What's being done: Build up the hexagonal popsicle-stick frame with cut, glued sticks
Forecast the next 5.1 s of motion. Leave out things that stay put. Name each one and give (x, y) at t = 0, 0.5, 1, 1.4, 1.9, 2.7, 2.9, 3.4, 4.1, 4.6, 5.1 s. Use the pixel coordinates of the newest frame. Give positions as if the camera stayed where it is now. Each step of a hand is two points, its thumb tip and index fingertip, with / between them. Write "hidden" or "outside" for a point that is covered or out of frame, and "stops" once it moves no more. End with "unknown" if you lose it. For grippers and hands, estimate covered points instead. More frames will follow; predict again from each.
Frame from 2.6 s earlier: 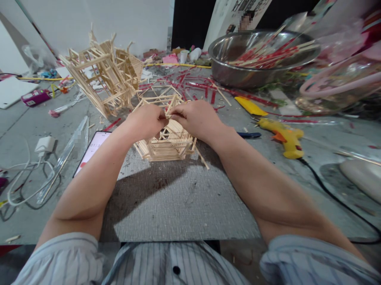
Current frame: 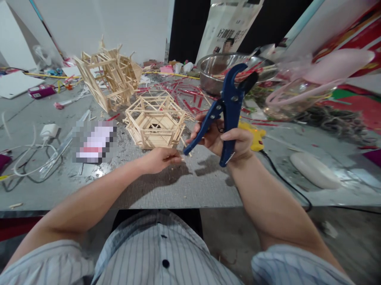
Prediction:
blue pipe cutter: (229, 107) (234, 105) (233, 104) (188, 129) (181, 135) (179, 137) (179, 137) (179, 137) (177, 136) stops
short wooden stick: hidden hidden (168, 139) (168, 129) (166, 134) (165, 135) (165, 135) (164, 135) (162, 133) stops
hexagonal stick frame: (155, 120) (154, 116) (153, 112) (153, 109) stops
right hand: (216, 133)/(193, 122) (218, 128)/(195, 122) (207, 134)/(196, 117) (193, 143)/(185, 122) (187, 148)/(181, 130) (186, 149)/(180, 132) (185, 149)/(180, 132) (186, 149)/(181, 136) (185, 149)/(182, 140) (182, 148)/(181, 141) (182, 148)/(178, 136)

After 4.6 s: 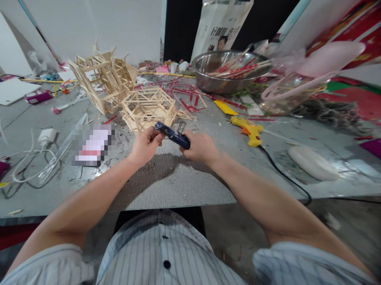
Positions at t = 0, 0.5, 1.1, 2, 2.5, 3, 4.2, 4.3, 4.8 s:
right hand: (181, 147)/(179, 141) (180, 147)/(176, 135) (182, 148)/(178, 136) (184, 146)/(178, 129) (184, 149)/(179, 134) (183, 148)/(177, 133) (183, 149)/(178, 136) (183, 149)/(178, 137) (182, 148)/(179, 139)

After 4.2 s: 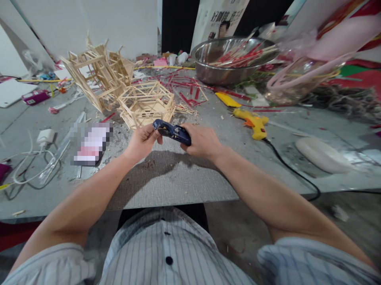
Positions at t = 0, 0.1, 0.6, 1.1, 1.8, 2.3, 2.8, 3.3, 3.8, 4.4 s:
blue pipe cutter: (173, 132) (173, 132) (173, 132) (172, 130) (191, 110) (193, 125) (194, 134) stops
yellow hot glue gun: (253, 123) (253, 123) (253, 123) (253, 123) (253, 123) (253, 123) (250, 119) (253, 89) (209, 50) (165, 38)
short wooden stick: (157, 130) (157, 130) (156, 130) (156, 127) (161, 126) (163, 127) (132, 100) (137, 87) (143, 100) (144, 101)
left hand: (163, 129)/(159, 143) (164, 129)/(159, 143) (166, 128)/(159, 143) (165, 126)/(162, 136) (167, 129)/(162, 132) (171, 129)/(168, 131) (141, 99)/(136, 107) (138, 89)/(133, 96) (145, 105)/(137, 107) (144, 107)/(140, 110)
right hand: (183, 145)/(177, 132) (183, 145)/(177, 133) (182, 144)/(179, 135) (181, 141)/(180, 135) (189, 125)/(195, 118) (183, 131)/(201, 123) (248, 126)/(251, 125) (257, 105)/(268, 102) (219, 77)/(213, 71) (183, 73)/(182, 69)

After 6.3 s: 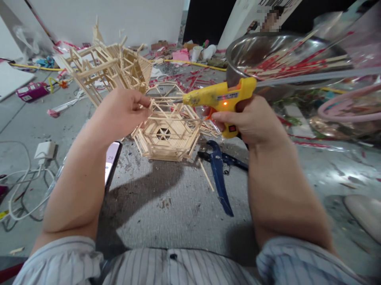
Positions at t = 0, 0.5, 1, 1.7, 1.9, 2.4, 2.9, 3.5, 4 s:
yellow hot glue gun: (223, 98) (203, 118) (201, 119) (202, 119) (203, 119) (192, 131) (178, 137) (179, 136) hidden
short wooden stick: (151, 106) (155, 120) (156, 121) (156, 121) (157, 120) (134, 105) (136, 101) (138, 102) (146, 108)
left hand: (149, 115)/(149, 117) (147, 122)/(145, 126) (148, 123)/(147, 126) (149, 124)/(148, 126) (149, 124)/(147, 126) (133, 111)/(132, 116) (135, 107)/(134, 117) (137, 109)/(136, 116) (145, 114)/(143, 122)
right hand: (208, 119)/(212, 110) (193, 132)/(199, 130) (191, 132)/(193, 128) (190, 133)/(192, 127) (191, 133)/(193, 127) (187, 144)/(186, 132) (176, 149)/(173, 141) (176, 149)/(175, 140) unknown

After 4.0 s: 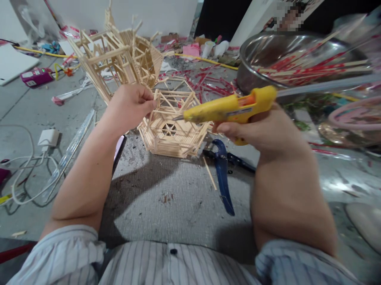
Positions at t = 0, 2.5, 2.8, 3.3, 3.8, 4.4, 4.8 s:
short wooden stick: (155, 99) (173, 117) stops
left hand: (153, 105)/(151, 114) (169, 120)/(169, 124) stops

